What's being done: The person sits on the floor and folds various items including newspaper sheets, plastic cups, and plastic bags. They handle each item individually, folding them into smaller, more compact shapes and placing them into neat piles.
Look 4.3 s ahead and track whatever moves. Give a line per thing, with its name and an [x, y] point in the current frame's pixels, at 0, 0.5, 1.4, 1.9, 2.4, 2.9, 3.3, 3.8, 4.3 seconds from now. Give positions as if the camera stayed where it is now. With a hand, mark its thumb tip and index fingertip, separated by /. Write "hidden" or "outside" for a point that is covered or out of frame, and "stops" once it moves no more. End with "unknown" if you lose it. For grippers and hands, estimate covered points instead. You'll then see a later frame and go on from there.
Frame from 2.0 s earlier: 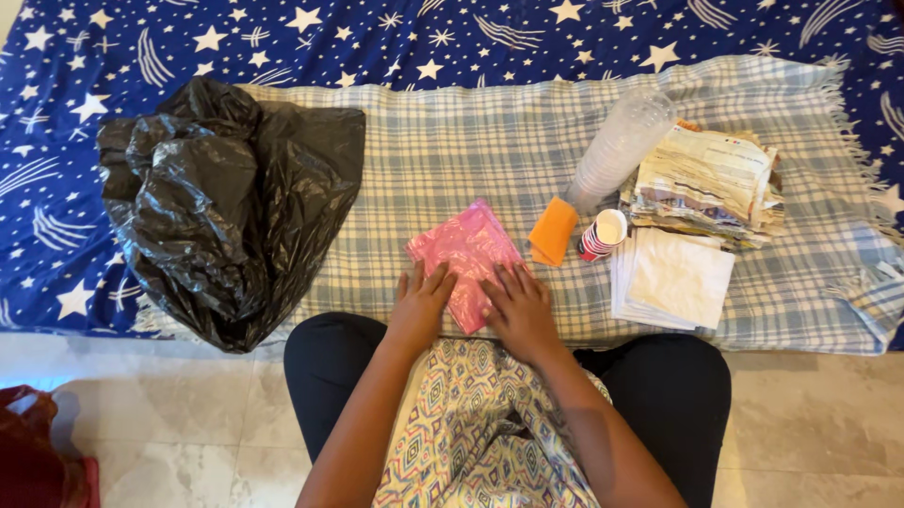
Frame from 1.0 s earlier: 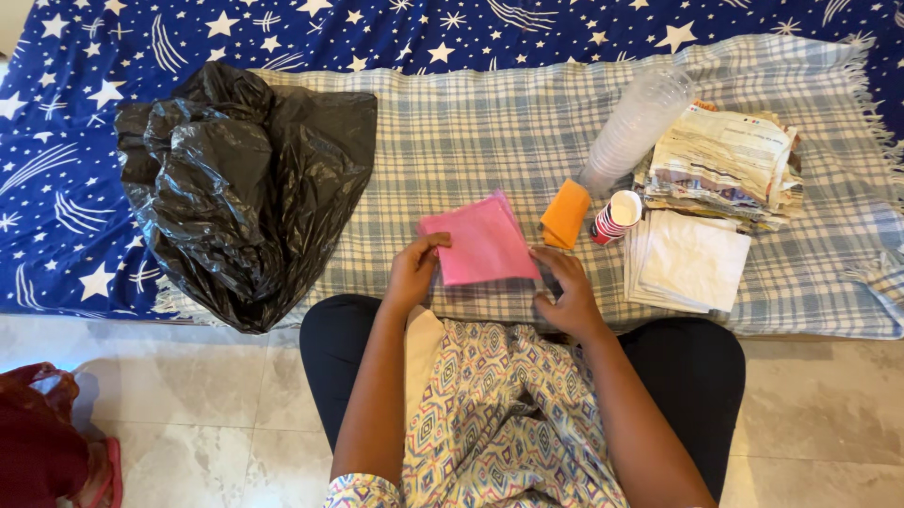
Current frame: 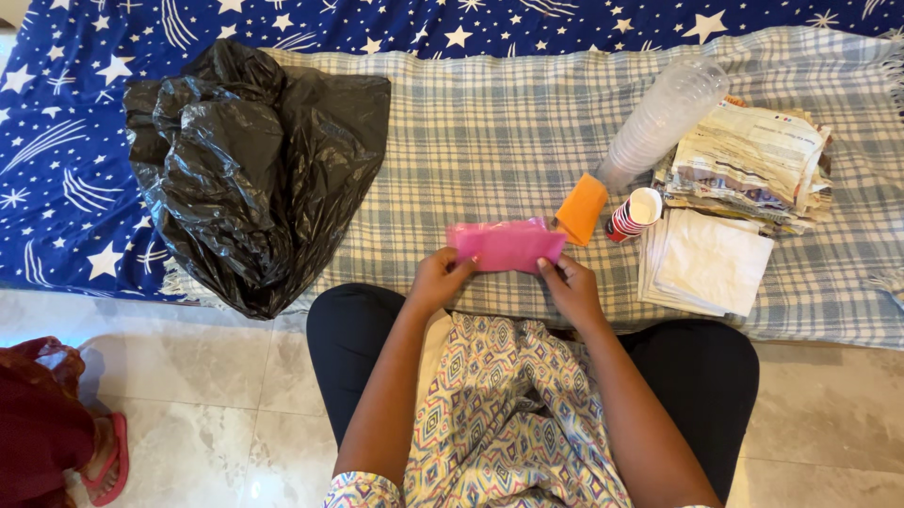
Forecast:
left hand: [475, 263]/[469, 267] [463, 253]/[461, 264] [462, 264]/[456, 270] [467, 266]/[457, 271] [473, 264]/[463, 235] [520, 287]/[504, 244] [519, 288]/[504, 244] [519, 288]/[504, 245] [470, 266]/[439, 239]
right hand: [542, 263]/[538, 256] [543, 256]/[543, 256] [544, 262]/[548, 259] [499, 282]/[510, 248] [490, 291]/[497, 250] [499, 291]/[502, 247] [499, 291]/[502, 248] [499, 290]/[502, 248] [488, 295]/[489, 256]

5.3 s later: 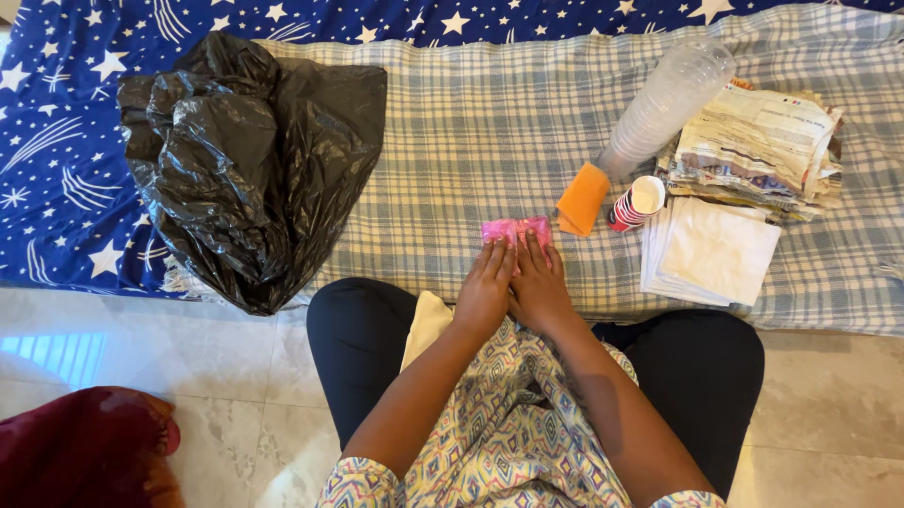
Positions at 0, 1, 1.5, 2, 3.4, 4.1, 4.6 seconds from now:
pink plastic bag: [516, 244] [518, 243] [525, 242] [524, 255] [527, 260] [533, 260] [531, 267]
left hand: [504, 280]/[511, 246] [496, 265]/[472, 233] [505, 267]/[488, 229] [515, 268]/[511, 252] [512, 250]/[511, 230] [544, 299]/[542, 248] [526, 270]/[516, 229]
right hand: [503, 289]/[504, 254] [500, 295]/[511, 248] [516, 280]/[518, 249] [541, 274]/[541, 252] [546, 266]/[551, 247] [549, 266]/[554, 250] [548, 280]/[554, 262]

